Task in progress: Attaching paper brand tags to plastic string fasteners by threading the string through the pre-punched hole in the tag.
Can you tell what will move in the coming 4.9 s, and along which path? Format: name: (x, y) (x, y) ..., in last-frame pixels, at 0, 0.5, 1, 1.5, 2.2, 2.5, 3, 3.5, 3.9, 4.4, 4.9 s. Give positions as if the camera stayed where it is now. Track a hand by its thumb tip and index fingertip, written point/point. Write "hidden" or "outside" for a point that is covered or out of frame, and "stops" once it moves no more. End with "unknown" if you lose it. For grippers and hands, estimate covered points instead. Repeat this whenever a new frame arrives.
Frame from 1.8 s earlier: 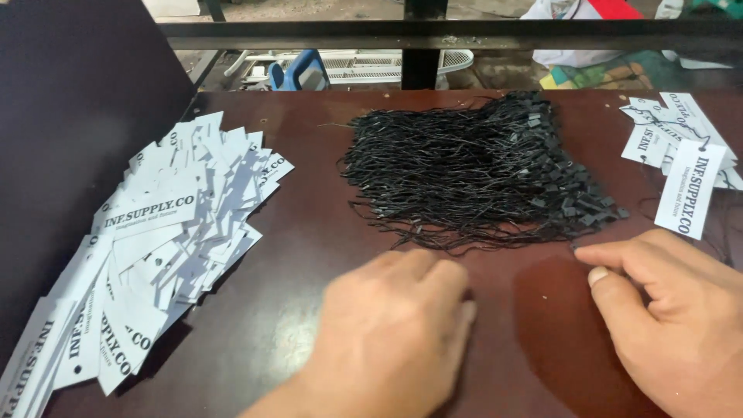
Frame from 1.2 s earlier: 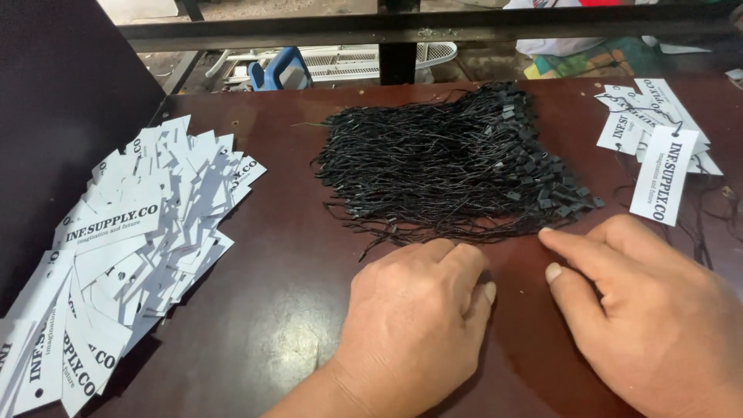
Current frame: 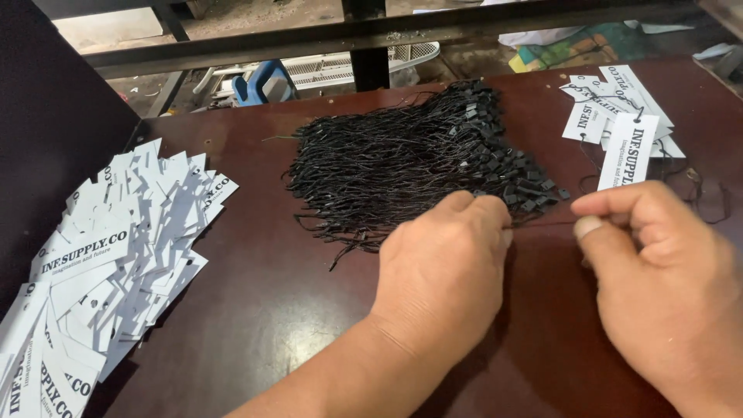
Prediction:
black string fastener: (505, 228) (483, 215) (441, 253) (387, 263) (352, 269) (348, 275) (352, 271) stops
white printed brand tag: (81, 257) (81, 257) (81, 257) (81, 257) (81, 257) (87, 256) (95, 256) (96, 226) (109, 242) (116, 225) (118, 191)
left hand: (497, 231)/(492, 243) (385, 207)/(397, 212) (320, 261)/(343, 243) (273, 241)/(285, 220) (212, 249)/(237, 194) (114, 225)/(107, 206) (94, 252)/(106, 236) (80, 204)/(71, 227) (52, 207)/(67, 193) (158, 317)/(100, 266) (38, 313)/(1, 250)
right hand: (590, 225)/(578, 212) (587, 216)/(577, 205) (553, 228)/(534, 204) (303, 241)/(272, 216) (239, 256)/(238, 271) (234, 253)/(243, 267) (238, 261)/(245, 275) stops

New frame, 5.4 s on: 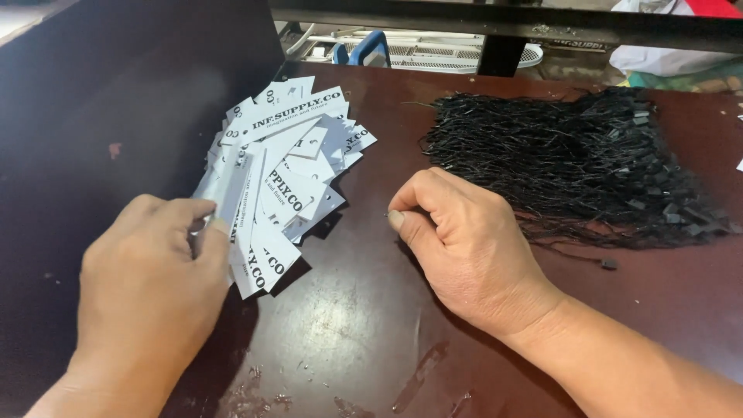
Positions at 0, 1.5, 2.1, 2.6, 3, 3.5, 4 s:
black string fastener: (525, 242) (519, 242) (558, 255) (656, 271) (681, 294) (657, 291) (673, 314)
white printed brand tag: (221, 195) (221, 226) (454, 287) (605, 298) (642, 309) (721, 359) outside
left hand: (211, 228)/(205, 204) (214, 188)/(217, 206) (458, 253)/(466, 233) (636, 247)/(635, 243) (692, 256)/(671, 238) (665, 254)/(665, 261) (650, 260)/(630, 263)
right hand: (401, 212)/(405, 226) (396, 216)/(399, 231) (488, 218)/(488, 226) (640, 245)/(630, 249) (670, 254)/(662, 263) (656, 254)/(645, 269) (714, 256)/(635, 275)

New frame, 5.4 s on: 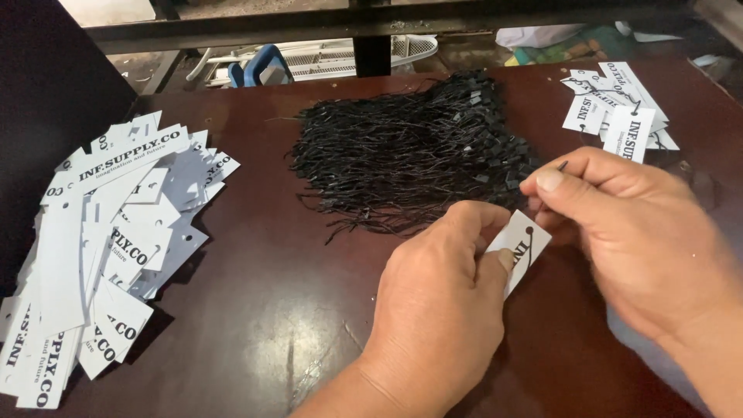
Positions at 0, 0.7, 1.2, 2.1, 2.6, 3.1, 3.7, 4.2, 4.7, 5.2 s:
black string fastener: (543, 203) (634, 157) (642, 114) (636, 77) (624, 80) (637, 121) hidden hidden hidden hidden
white printed brand tag: (502, 269) (632, 259) (659, 217) (634, 184) (628, 179) (653, 167) (603, 170) stops
left hand: (496, 260)/(504, 231) (620, 255)/(640, 222) (653, 222)/(676, 194) (741, 318)/(664, 229) outside/(662, 205) outside/(701, 200) (307, 240)/(298, 214) (271, 257)/(274, 243) (262, 261)/(269, 237) (267, 261)/(265, 240)
right hand: (544, 179)/(536, 190) (662, 102)/(668, 122) (693, 46)/(676, 61) (684, 10)/(692, 22) (670, 22)/(674, 30) (737, 74)/(733, 50) (620, 185)/(606, 164) (546, 234)/(526, 222) (598, 187)/(588, 167) (457, 266)/(444, 256)

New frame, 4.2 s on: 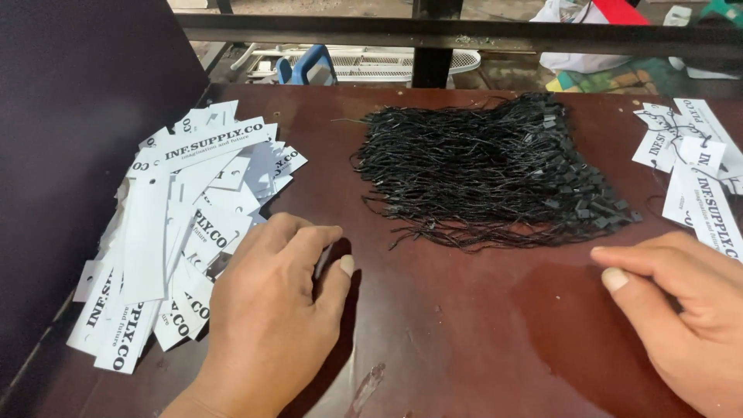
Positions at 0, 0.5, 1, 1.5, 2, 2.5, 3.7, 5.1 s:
left hand: (340, 256)/(341, 242) (335, 260)/(343, 237) (338, 260)/(338, 239) (339, 261)/(338, 243) (338, 260)/(338, 241) (314, 248)/(301, 207) (465, 269)/(455, 277) (423, 232)/(420, 236)
right hand: (617, 267)/(596, 253) (678, 227)/(666, 204) (523, 289)/(508, 276) (530, 283)/(516, 270) (527, 280)/(514, 265) (542, 251)/(540, 209) (617, 243)/(597, 223) (635, 241)/(619, 227)

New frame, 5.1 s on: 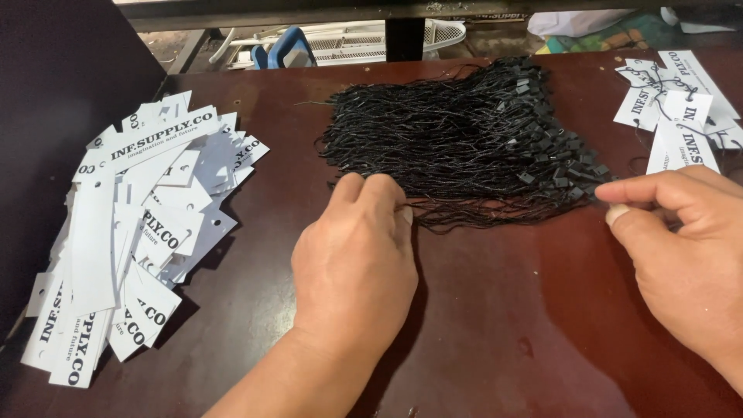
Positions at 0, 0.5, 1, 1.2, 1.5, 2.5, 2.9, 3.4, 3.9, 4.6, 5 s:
black string fastener: hidden hidden hidden hidden (508, 219) (521, 224) (597, 234) (523, 224) (449, 251) (452, 239) (465, 237)
left hand: (395, 213)/(393, 218) (337, 178)/(344, 167) (445, 240)/(462, 239) (485, 270)/(464, 257) (481, 265)/(461, 244) (478, 255)/(479, 230) (577, 246)/(568, 265) (388, 213)/(401, 218) (366, 234)/(377, 188) (175, 136)/(152, 126) (175, 138)/(156, 127)
right hand: (620, 206)/(602, 193) (603, 213)/(578, 196) (628, 205)/(614, 184) (631, 207)/(610, 188) (608, 212)/(584, 188) (608, 220)/(625, 233) (632, 203)/(641, 191) (639, 211)/(634, 201) (383, 264)/(346, 233) (350, 235)/(353, 246) (349, 233)/(355, 245)

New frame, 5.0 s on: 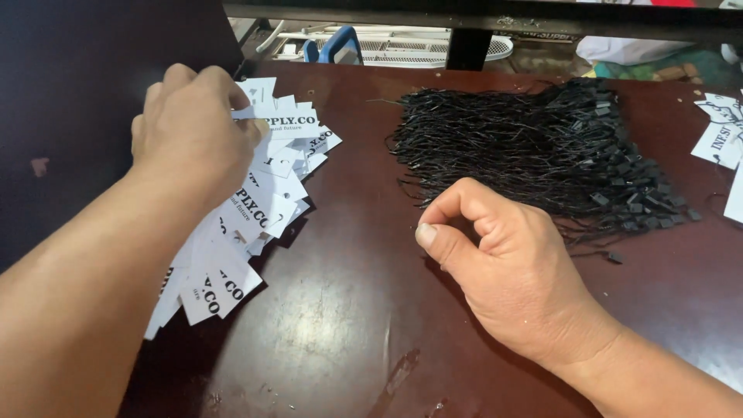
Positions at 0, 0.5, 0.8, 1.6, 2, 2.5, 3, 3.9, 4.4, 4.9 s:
white printed brand tag: (258, 124) (240, 73) (360, 162) (373, 154) (375, 166) (438, 156) (462, 168) outside outside outside
black string fastener: (557, 248) (558, 250) (563, 249) (562, 250) (570, 246) (554, 252) (486, 287) outside outside outside
left hand: (260, 122)/(242, 109) (247, 71)/(260, 76) (349, 161)/(349, 133) (401, 200)/(380, 217) (408, 218)/(405, 227) (421, 239)/(433, 220) (445, 237)/(433, 244) (740, 276)/(702, 270) outside outside
right hand: (427, 231)/(431, 244) (427, 232)/(428, 242) (430, 230)/(432, 244) (428, 239)/(434, 249) (442, 228)/(445, 238) (441, 221)/(445, 241) (502, 219)/(480, 274) outside outside outside

